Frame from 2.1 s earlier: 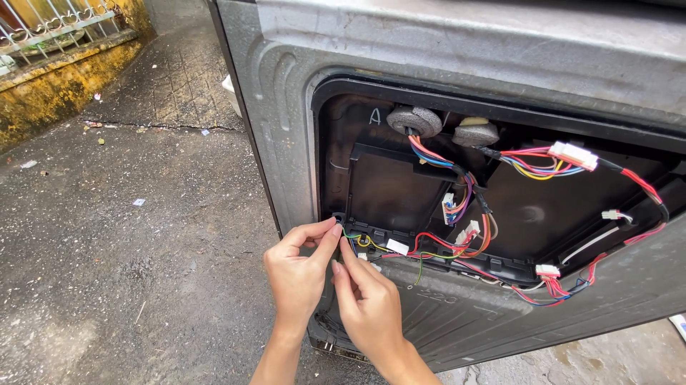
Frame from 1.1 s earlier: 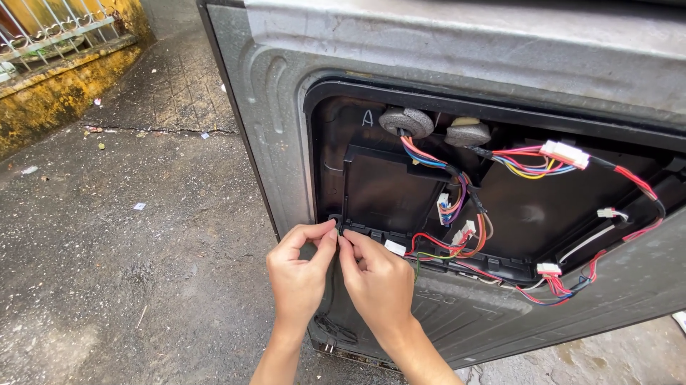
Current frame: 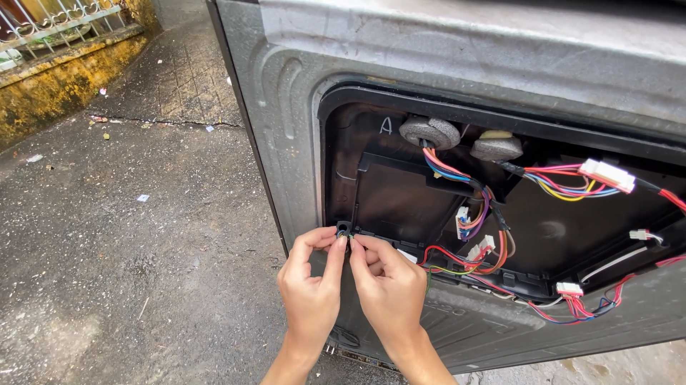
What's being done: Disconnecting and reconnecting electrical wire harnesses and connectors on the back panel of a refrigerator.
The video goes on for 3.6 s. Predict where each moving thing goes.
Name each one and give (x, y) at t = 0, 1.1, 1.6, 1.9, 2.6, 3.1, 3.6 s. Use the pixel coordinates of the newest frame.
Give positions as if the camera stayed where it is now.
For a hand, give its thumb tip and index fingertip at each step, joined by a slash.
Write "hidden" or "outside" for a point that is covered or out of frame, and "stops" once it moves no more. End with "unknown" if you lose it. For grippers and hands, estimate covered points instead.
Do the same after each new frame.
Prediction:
left hand: (339, 243)/(333, 234) (343, 254)/(337, 251) (341, 252)/(338, 252) (341, 253)/(336, 248) (341, 238)/(341, 241) (342, 240)/(341, 240) (344, 255)/(345, 252)
right hand: (356, 246)/(354, 243) (354, 298)/(349, 285) (347, 302)/(341, 290) (350, 299)/(348, 278) (335, 289)/(340, 256) (328, 291)/(335, 254) (343, 316)/(360, 277)

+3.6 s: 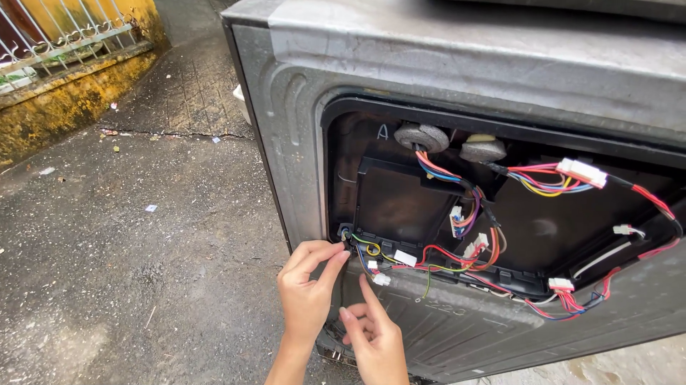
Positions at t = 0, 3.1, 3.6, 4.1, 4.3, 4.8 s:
black power cord with coloured leads and white connector: (348, 246) (337, 257) (336, 259) (344, 258) stops
left hand: (345, 253)/(346, 250) (340, 263)/(331, 250) (336, 263)/(338, 250) (353, 269)/(348, 250) (353, 265)/(350, 247) (351, 272)/(352, 249)

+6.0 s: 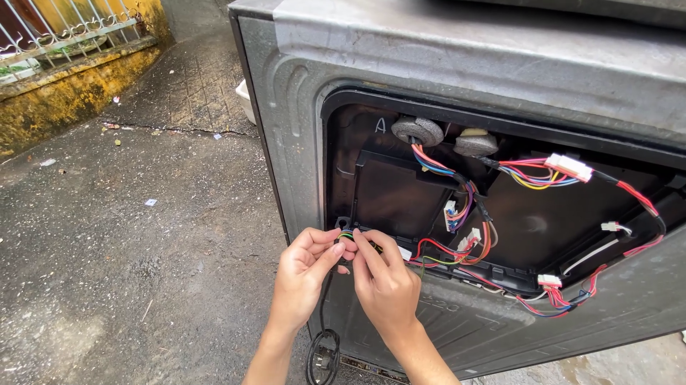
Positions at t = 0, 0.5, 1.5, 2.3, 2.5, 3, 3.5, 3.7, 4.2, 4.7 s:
right hand: (366, 246)/(356, 235) (369, 245)/(357, 231) (366, 247)/(366, 237) (367, 276)/(379, 262) (373, 292)/(379, 285) (379, 296)/(377, 284) (352, 283)/(357, 268) (346, 264)/(346, 256) (339, 255)/(342, 243) (342, 253)/(344, 230)

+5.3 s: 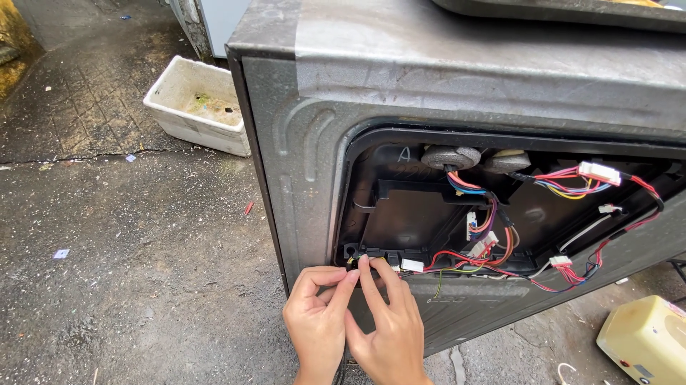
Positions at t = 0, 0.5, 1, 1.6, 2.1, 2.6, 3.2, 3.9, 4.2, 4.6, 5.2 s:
left hand: (354, 276)/(346, 279) (354, 291)/(349, 275) (348, 294)/(347, 278) (357, 283)/(350, 275) (360, 280)/(353, 273) (361, 280)/(354, 273) (360, 278)/(353, 272) (360, 274)/(358, 275) (358, 272)/(357, 274) (351, 270)/(356, 263) (356, 279)/(354, 276)
right hand: (350, 302)/(362, 261) (357, 288)/(360, 259) (352, 298)/(358, 260) (366, 289)/(362, 259) (369, 287)/(366, 256) (370, 286)/(367, 257) (372, 289)/(368, 258) (366, 290)/(367, 257) (365, 287)/(366, 256) (370, 279)/(362, 255) (370, 278)/(359, 266)

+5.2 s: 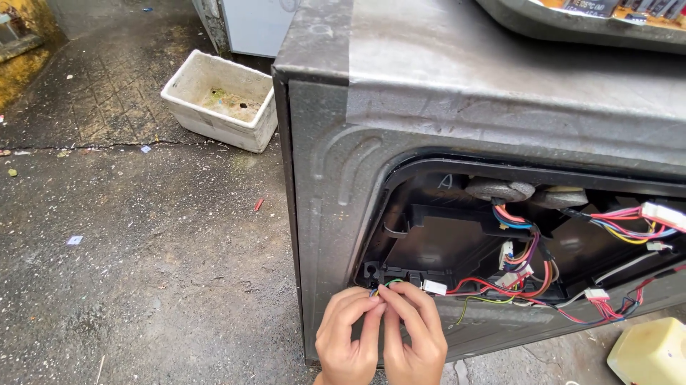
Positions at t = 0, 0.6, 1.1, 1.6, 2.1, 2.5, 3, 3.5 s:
black power cord with coloured leads and white connector: (375, 293) (361, 329) (358, 339) (358, 310) (353, 298) (357, 294) (365, 299) (361, 304)
left hand: (378, 304)/(376, 301) (357, 342)/(353, 327) (355, 355)/(354, 340) (350, 328)/(350, 322) (348, 310)/(349, 308) (350, 305)/(351, 305) (357, 312)/(357, 312) (356, 317)/(365, 321)
right hand: (392, 302)/(382, 290) (368, 352)/(374, 319) (382, 326)/(371, 312) (382, 305)/(379, 298) (419, 342)/(414, 337) (408, 326)/(406, 313) (410, 319)/(412, 295) (405, 305)/(404, 288)

